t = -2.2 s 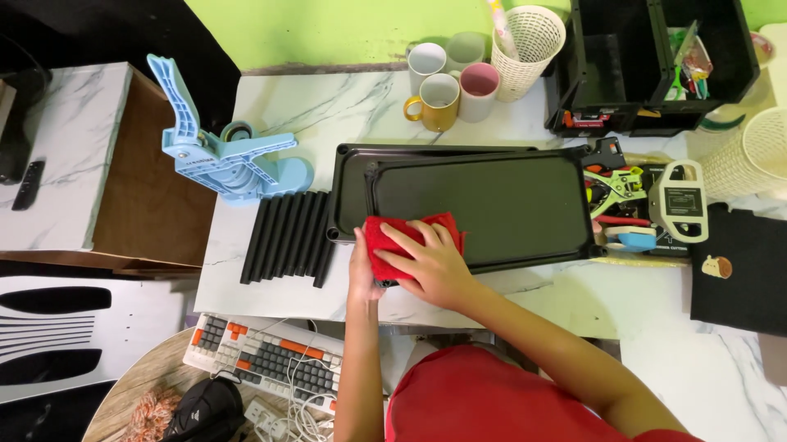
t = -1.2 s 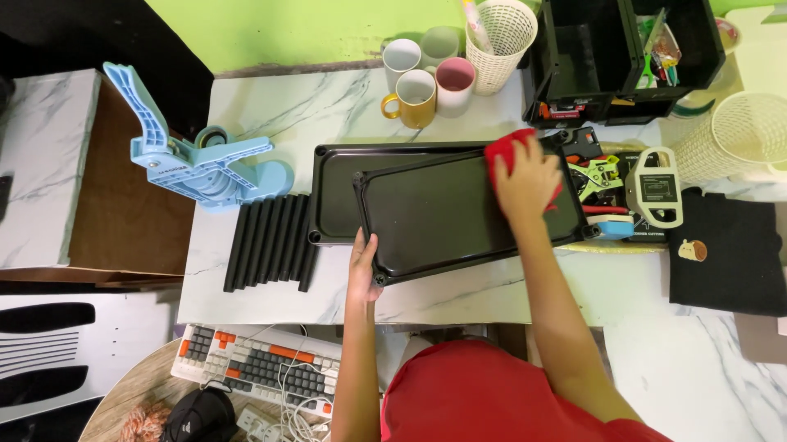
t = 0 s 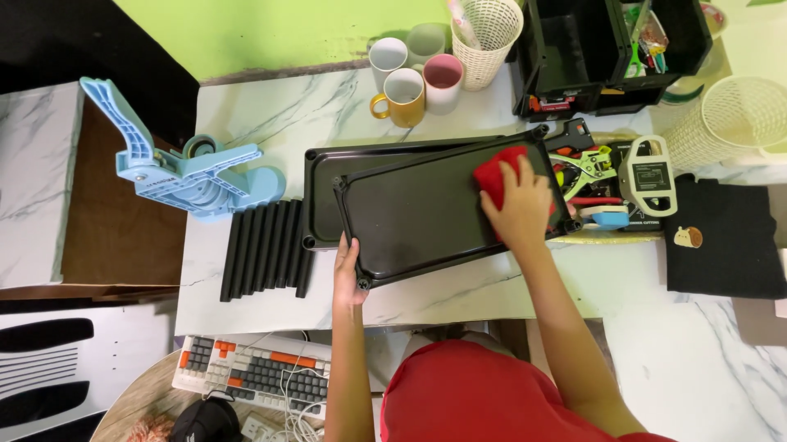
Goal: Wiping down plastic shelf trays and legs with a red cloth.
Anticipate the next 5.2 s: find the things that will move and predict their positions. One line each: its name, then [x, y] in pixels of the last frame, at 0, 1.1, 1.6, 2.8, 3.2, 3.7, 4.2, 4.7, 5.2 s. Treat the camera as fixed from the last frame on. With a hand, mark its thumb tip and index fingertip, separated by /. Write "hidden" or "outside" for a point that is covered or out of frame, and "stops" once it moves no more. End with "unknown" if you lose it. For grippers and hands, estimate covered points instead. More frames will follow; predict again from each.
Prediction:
red cloth: [509, 182] [454, 209] [453, 217] [437, 218] [414, 231] [420, 225] [419, 253] [420, 267] [415, 262]
black shelf tray with green feet: [450, 206] [464, 243] [464, 244] [472, 247] [476, 246] [478, 249] [481, 248] [488, 240] [482, 237]
left hand: [354, 240]/[355, 224] [369, 255]/[372, 237] [374, 256]/[377, 244] [382, 251]/[385, 238] [385, 252]/[386, 229] [387, 252]/[392, 236] [366, 247]/[386, 232] [362, 235]/[383, 230] [373, 226]/[388, 216]
right hand: [485, 194]/[506, 163] [441, 214]/[422, 181] [438, 219]/[427, 189] [427, 236]/[420, 196] [399, 257]/[382, 227] [403, 248]/[384, 209] [408, 271]/[385, 249] [420, 295]/[394, 284] [416, 287]/[393, 283]

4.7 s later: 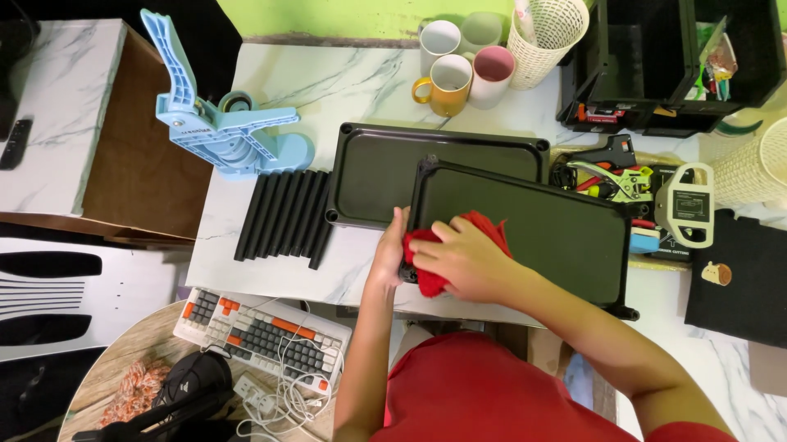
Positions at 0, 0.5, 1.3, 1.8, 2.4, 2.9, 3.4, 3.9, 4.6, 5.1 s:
red cloth: [453, 252] [449, 245] [474, 305] [478, 270] [571, 259] [564, 260] [587, 218] [584, 163] [637, 170] [626, 149]
black shelf tray with green feet: [519, 236] [515, 231] [517, 226] [483, 193] [463, 187] [475, 185] stops
left hand: [392, 212]/[412, 210] [406, 204]/[421, 197] [416, 199]/[427, 190] [374, 182]/[382, 176] [364, 178]/[371, 170] [488, 226]/[471, 166] [504, 249]/[508, 185] stops
right hand: [448, 279]/[424, 264] [445, 270]/[424, 263] [461, 306]/[458, 273] [464, 265]/[481, 240] [556, 239]/[572, 234] [561, 242]/[576, 235] [595, 188]/[605, 186] [594, 143]/[602, 145] [662, 159]/[682, 135] [629, 148]/[656, 121]

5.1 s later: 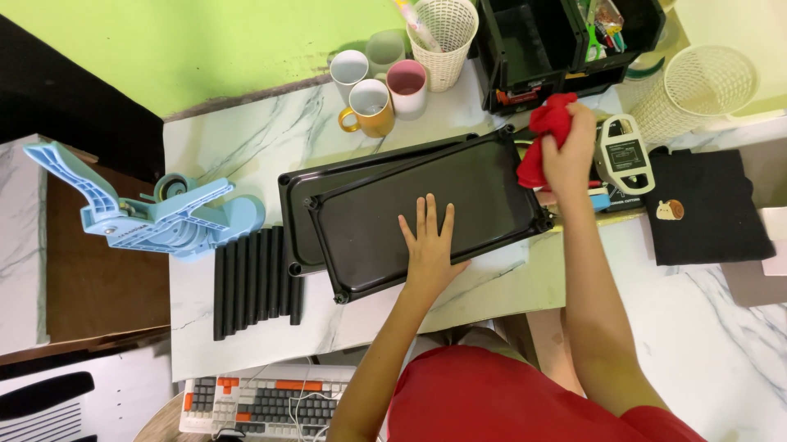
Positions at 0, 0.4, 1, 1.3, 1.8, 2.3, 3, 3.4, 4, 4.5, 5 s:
red cloth: [546, 140] [527, 161] [546, 144] [530, 141] [539, 141] [557, 149] [542, 163] [540, 174] [546, 163] [462, 161] [470, 166]
right hand: [549, 138]/[562, 109] [512, 153]/[529, 131] [532, 145]/[543, 115] [523, 156]/[518, 140] [526, 158]/[512, 148] [546, 149]/[546, 123] [508, 151]/[521, 137] [515, 160]/[527, 147] [510, 149]/[517, 140] [420, 163]/[431, 156] [455, 152]/[462, 139]

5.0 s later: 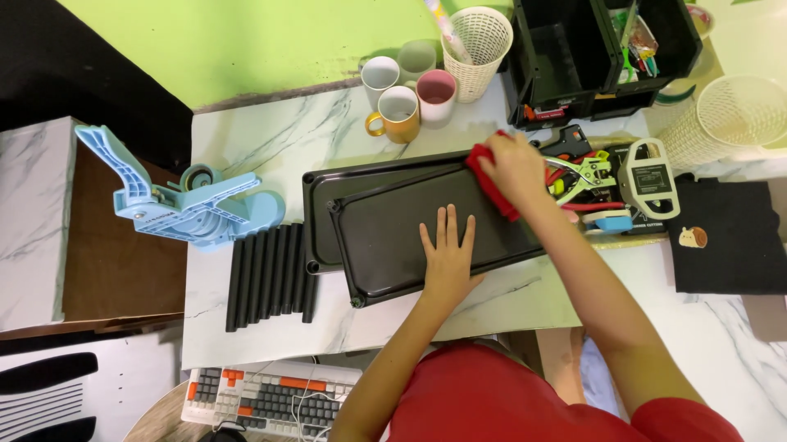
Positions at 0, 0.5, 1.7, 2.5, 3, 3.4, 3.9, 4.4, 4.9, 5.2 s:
red cloth: [494, 176] [570, 207] outside outside [710, 379] [568, 278] [389, 261] [277, 200] [298, 268] [306, 266]
black shelf tray with green feet: [445, 227] [438, 223] [688, 405] [688, 402] [694, 395] [692, 368] stops
left hand: [485, 275]/[470, 217] [463, 252]/[488, 216] outside outside [743, 336]/[762, 334] [539, 244]/[546, 230] [305, 261]/[305, 249] [271, 265]/[275, 251] [254, 280]/[260, 257] [246, 279]/[250, 251]
right hand: [481, 161]/[488, 148] [591, 178]/[593, 170] outside outside/[783, 437] [774, 405]/[741, 353] [599, 273]/[562, 252] [387, 264]/[386, 229] [277, 218]/[253, 214] [300, 286]/[272, 269] [315, 282]/[283, 273]

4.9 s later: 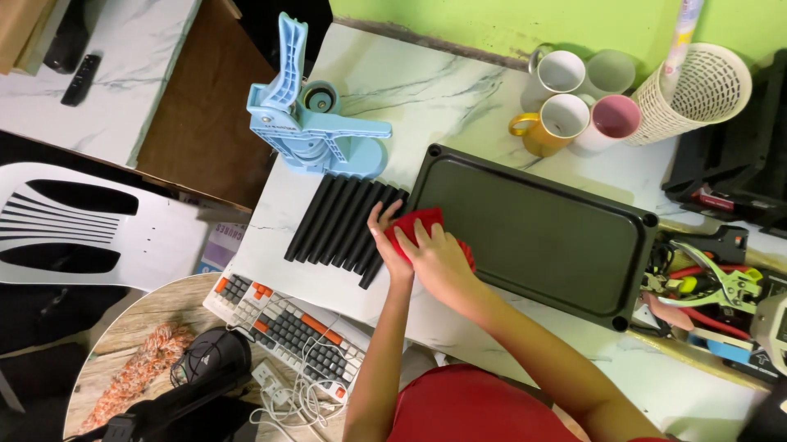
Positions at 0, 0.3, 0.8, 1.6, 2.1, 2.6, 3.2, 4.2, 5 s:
red cloth: [427, 239] [440, 244] [581, 287] [498, 199] [554, 183] [626, 201] [654, 319] [629, 242] [638, 254]
left hand: [375, 226]/[384, 204] [386, 233]/[393, 201] [469, 225]/[449, 193] [461, 212]/[436, 187] [488, 232]/[472, 204] [506, 292]/[505, 229] [511, 289]/[507, 226] [508, 288]/[507, 233] [479, 230]/[463, 198]
right hand: [420, 257]/[402, 228] [440, 263]/[415, 240] [575, 313]/[563, 271] [493, 210]/[480, 191] [540, 200]/[547, 164] [615, 212]/[616, 178] [631, 324]/[642, 290] [635, 234]/[643, 222] [621, 271]/[644, 237]

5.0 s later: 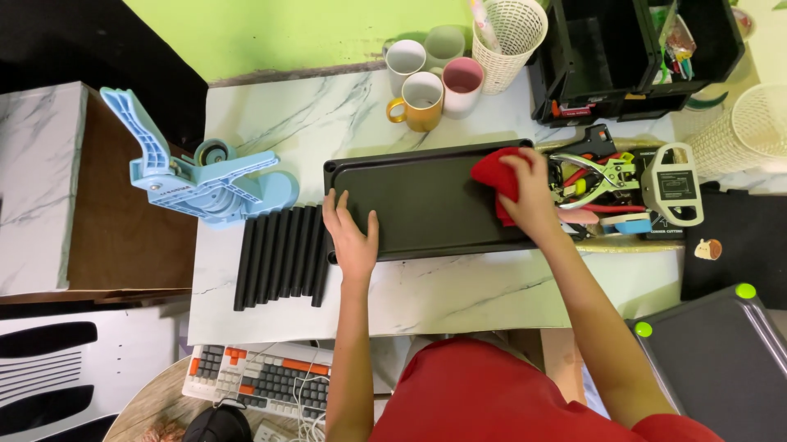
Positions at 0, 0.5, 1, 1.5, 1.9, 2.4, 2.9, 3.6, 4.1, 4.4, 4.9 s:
red cloth: [505, 180] [549, 191] [548, 189] [540, 193] [535, 194] [534, 196] [533, 195] [541, 191] [534, 192] [547, 194] [562, 235]
left hand: [374, 214]/[347, 193] [336, 204]/[320, 200] [333, 195]/[321, 195] [328, 199]/[326, 196] [328, 197]/[327, 195] [326, 196]/[328, 192] [335, 198]/[319, 191] [431, 154]/[411, 126] [326, 194]/[315, 198] [320, 185]/[321, 193] [272, 218]/[314, 197]
right hand: [503, 200]/[501, 164] [554, 180]/[554, 169] [552, 178]/[546, 170] [543, 180]/[539, 173] [531, 183]/[526, 182] [528, 189]/[525, 186] [522, 187]/[521, 184] [535, 182]/[529, 173] [531, 183]/[526, 174] [546, 186]/[542, 174] [547, 232]/[548, 189]

